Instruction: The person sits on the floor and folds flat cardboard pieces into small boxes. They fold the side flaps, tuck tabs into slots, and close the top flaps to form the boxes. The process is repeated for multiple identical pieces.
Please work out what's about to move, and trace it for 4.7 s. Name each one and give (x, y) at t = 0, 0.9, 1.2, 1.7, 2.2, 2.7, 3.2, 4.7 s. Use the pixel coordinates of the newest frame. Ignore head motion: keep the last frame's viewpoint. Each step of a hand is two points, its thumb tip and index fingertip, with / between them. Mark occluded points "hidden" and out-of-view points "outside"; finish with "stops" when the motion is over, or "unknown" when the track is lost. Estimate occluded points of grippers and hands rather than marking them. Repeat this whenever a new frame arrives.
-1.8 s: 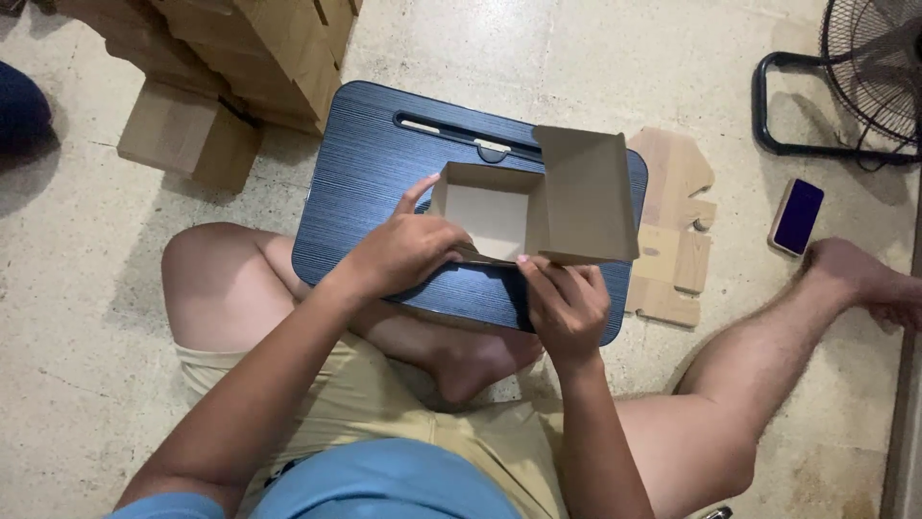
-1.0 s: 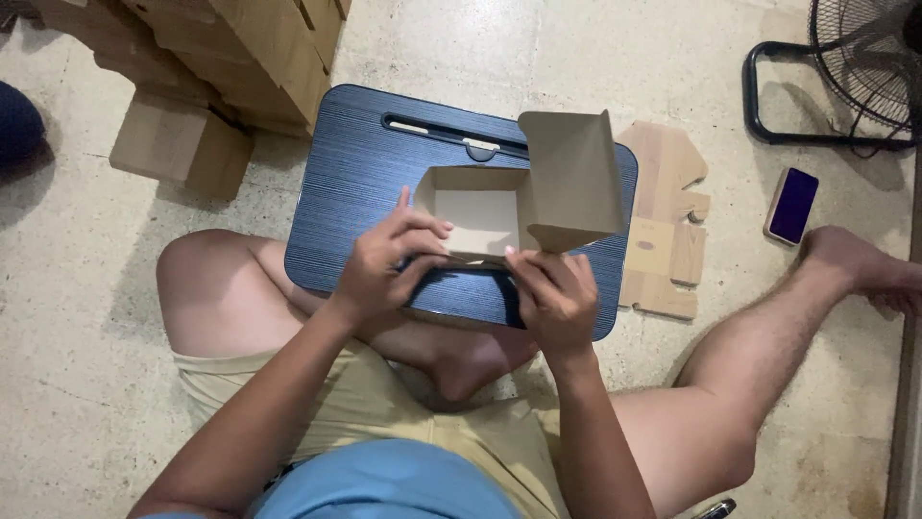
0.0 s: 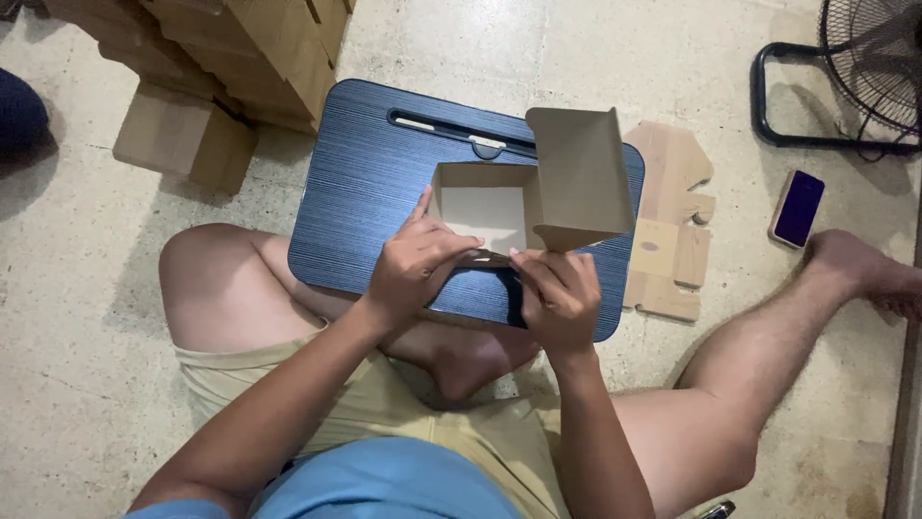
folded brown cardboard box: (511, 206) (499, 223) (512, 237) (506, 260) (520, 279) (513, 298) (470, 268) (487, 278)
left hand: (477, 252)/(484, 244) (464, 266)/(471, 264) (468, 255)/(467, 257) (479, 335)/(453, 251) (505, 357)/(496, 273) (505, 373)/(513, 281) (428, 204)/(458, 214) (464, 337)/(473, 249)
right hand: (521, 256)/(511, 260) (501, 289)/(518, 258) (527, 301)/(542, 294) (595, 295)/(595, 300) (541, 309)/(583, 294) (519, 359)/(561, 264) (465, 359)/(516, 275) (528, 299)/(494, 281)

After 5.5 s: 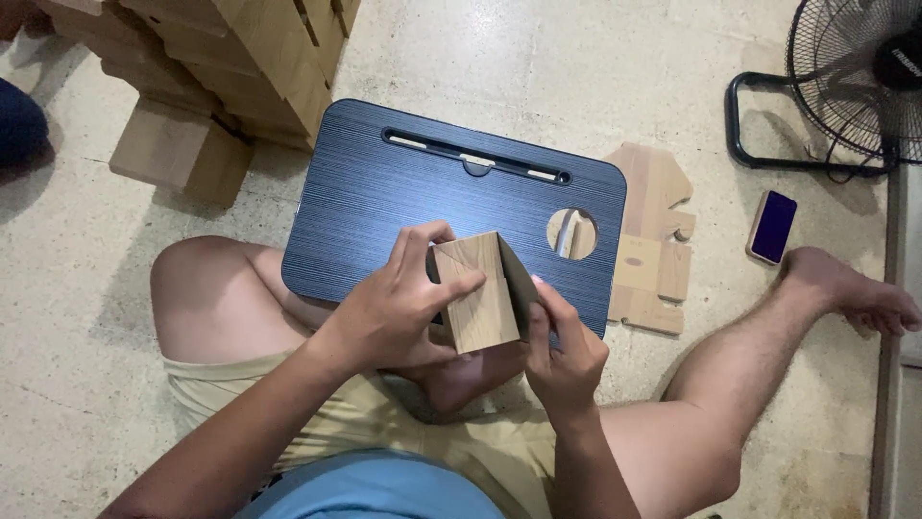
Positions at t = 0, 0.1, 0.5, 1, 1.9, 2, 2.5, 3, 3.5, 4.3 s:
folded brown cardboard box: (483, 291) (481, 293) (471, 301) (473, 300) (468, 305) (471, 305) (475, 303) (469, 306) (467, 325) (233, 121)
left hand: (457, 355)/(479, 278) (454, 357)/(482, 282) (446, 359)/(475, 284) (467, 356)/(467, 283) (456, 346)/(463, 284) (459, 347)/(465, 281) (469, 358)/(469, 282) (467, 343)/(480, 280) (416, 399)/(425, 290) (229, 266)/(240, 246)
right hand: (537, 305)/(536, 284) (533, 307)/(531, 287) (513, 308)/(495, 292) (519, 315)/(494, 298) (514, 315)/(493, 298) (506, 319)/(490, 299) (534, 330)/(517, 274) (493, 348)/(483, 275) (467, 386)/(468, 323) (147, 172)/(133, 122)

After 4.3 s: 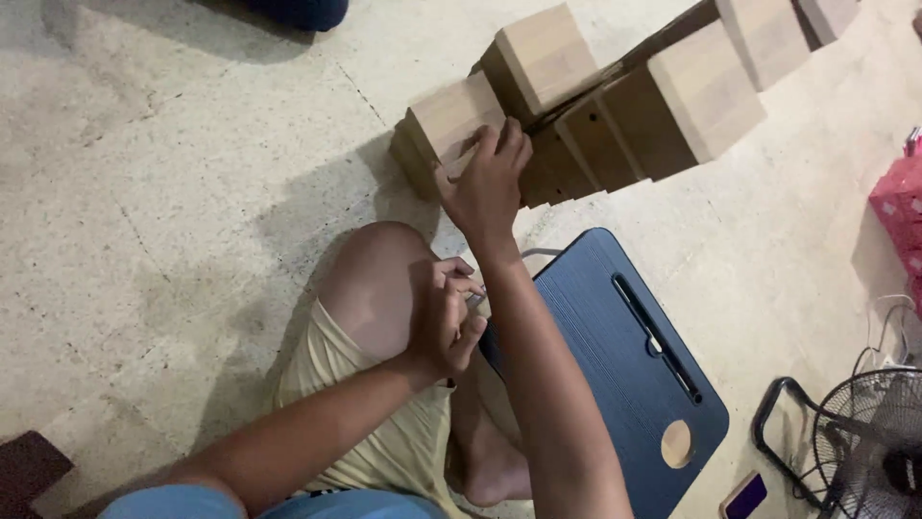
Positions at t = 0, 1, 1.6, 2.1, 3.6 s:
folded brown cardboard box: (454, 127) (383, 87) stops
flat die-cut cardboard piece: (715, 484) (715, 484) (669, 445) (675, 452) (627, 433)
left hand: (487, 323)/(480, 295) (596, 461)/(584, 456) (640, 487)/(643, 485) (632, 482)/(635, 482) (606, 477)/(638, 433)
right hand: (439, 170)/(478, 142) (706, 490)/(731, 492) (632, 480)/(668, 501) (666, 500)/(695, 518) (642, 508)/(678, 503)

